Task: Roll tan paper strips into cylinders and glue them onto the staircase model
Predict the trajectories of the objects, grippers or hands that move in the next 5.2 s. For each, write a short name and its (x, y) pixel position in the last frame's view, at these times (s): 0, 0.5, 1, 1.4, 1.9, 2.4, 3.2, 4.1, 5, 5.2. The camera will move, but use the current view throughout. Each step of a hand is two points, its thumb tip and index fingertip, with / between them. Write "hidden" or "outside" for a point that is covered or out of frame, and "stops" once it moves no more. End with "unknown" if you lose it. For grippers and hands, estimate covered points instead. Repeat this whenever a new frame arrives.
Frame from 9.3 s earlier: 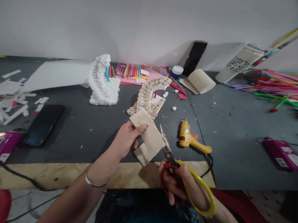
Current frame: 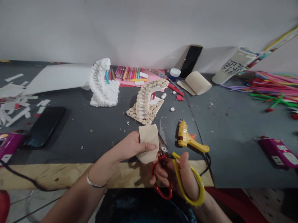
scissors with red and yellow handles: (169, 159) (196, 139) (202, 116) (205, 118) stops
tan paper strip: (149, 155) (149, 155) (149, 155) (151, 144) (155, 125) (166, 118) (162, 143) (157, 156) (155, 151) (155, 150)
tan paper strip: (149, 140) (145, 133) (135, 120) (132, 119) (133, 124) (126, 121) (128, 128) stops
tan paper strip: hidden hidden hidden hidden (140, 136) (137, 129) (138, 123) stops
left hand: (158, 148)/(156, 143) (153, 134)/(151, 130) (140, 120)/(140, 114) (138, 120)/(135, 115) (143, 126)/(140, 115) (127, 122)/(126, 118) (154, 151)/(169, 140) (142, 157)/(149, 157) (145, 157)/(145, 158) (144, 154)/(143, 157)
right hand: (187, 151)/(164, 175) (186, 140)/(183, 137) (202, 117)/(200, 111) (158, 139)/(156, 140) (160, 128)/(158, 131) (167, 125)/(167, 129) (160, 148)/(162, 152) (167, 157)/(163, 157) (166, 156)/(162, 155) (165, 156)/(164, 155)

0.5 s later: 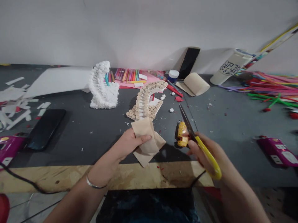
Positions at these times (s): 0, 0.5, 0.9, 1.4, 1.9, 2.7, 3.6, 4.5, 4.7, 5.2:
scissors with red and yellow handles: (196, 140) (201, 116) (204, 119) stops
tan paper strip: (150, 152) (150, 152) (151, 145) (154, 127) (165, 120) (162, 144) (157, 157) (155, 152) (155, 150) (155, 149)
tan paper strip: (145, 134) (135, 121) (132, 121) (133, 126) (126, 123) (128, 130) stops
tan paper strip: hidden hidden hidden (140, 137) (137, 131) (137, 125) stops
left hand: (153, 136)/(151, 131) (140, 122)/(140, 116) (138, 122)/(135, 117) (143, 127)/(140, 116) (127, 124)/(126, 120) (154, 152)/(168, 141) (142, 158)/(149, 158) (145, 158)/(145, 159) (144, 155)/(143, 158) (143, 152)/(139, 155)
right hand: (185, 141)/(183, 138) (201, 118)/(199, 112) (158, 140)/(156, 141) (159, 129)/(158, 132) (167, 126)/(166, 130) (160, 149)/(162, 153) (167, 158)/(163, 158) (166, 157)/(162, 156) (165, 157)/(164, 156) (165, 151)/(170, 154)

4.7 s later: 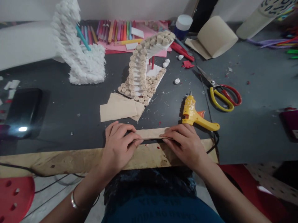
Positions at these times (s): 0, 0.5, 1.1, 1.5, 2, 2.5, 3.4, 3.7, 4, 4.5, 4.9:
tan paper strip: (152, 134) (151, 133) (152, 133) (152, 132) (153, 131) (146, 132) (152, 134) (153, 133) stops
left hand: (140, 137)/(139, 141) (139, 134)/(134, 137) (134, 132)/(137, 133) (139, 137)/(139, 135) (142, 134)/(141, 135) (141, 133)/(139, 135) (138, 134)/(139, 135) (138, 134)/(137, 135) (137, 132)/(135, 134) (135, 131)/(134, 134) (136, 129)/(130, 134)
right hand: (165, 138)/(163, 137) (165, 132)/(170, 134) (169, 129)/(171, 132) (168, 135)/(166, 132) (167, 131)/(166, 132) (150, 137)/(150, 133) (167, 136)/(165, 135) (167, 135)/(166, 134) (166, 133)/(167, 133) (169, 133)/(168, 134) (168, 130)/(170, 134)

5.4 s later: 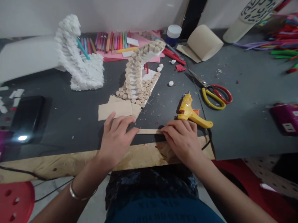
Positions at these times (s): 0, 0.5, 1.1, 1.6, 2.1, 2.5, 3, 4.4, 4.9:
tan paper strip: (149, 131) (149, 133) (148, 133) (146, 131) (147, 131) (145, 132) (148, 133) (155, 133) (160, 119)
left hand: (133, 131)/(136, 133) (137, 132)/(136, 135) (135, 128)/(134, 133) (135, 130)/(140, 130) (133, 131)/(140, 131) (130, 133)/(137, 132) (129, 135)/(135, 134) (149, 136)/(149, 134) (152, 121)/(150, 125)
right hand: (165, 131)/(162, 130) (163, 132)/(162, 134) (162, 131)/(163, 134) (164, 133)/(156, 131) (165, 137)/(156, 132) (165, 138)/(156, 133) (169, 139)/(162, 134) (164, 131)/(166, 133) (171, 118)/(169, 123)

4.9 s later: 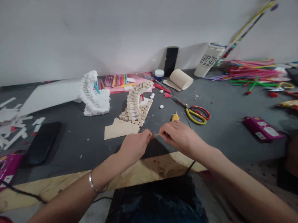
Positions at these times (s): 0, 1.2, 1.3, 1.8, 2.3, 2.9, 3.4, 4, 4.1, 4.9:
tan paper strip: (156, 134) (146, 125) (145, 127) (145, 128) (144, 129) (145, 128) (144, 128) (147, 127) (146, 128) (144, 129)
left hand: (150, 136)/(149, 140) (140, 127)/(141, 131) (140, 128)/(141, 131) (140, 127)/(141, 131) (140, 127)/(141, 131) (143, 128)/(145, 126) (140, 126)/(143, 128) (141, 128)/(146, 126) (141, 128)/(145, 128) (140, 126)/(143, 127)
right hand: (164, 132)/(163, 137) (154, 111)/(153, 120) (145, 123)/(146, 125) (145, 129)/(142, 130) (146, 130)/(145, 132) (146, 129)/(147, 131) (146, 130)/(145, 130) (148, 128)/(147, 131) (147, 130)/(146, 131) (146, 132)/(145, 134)

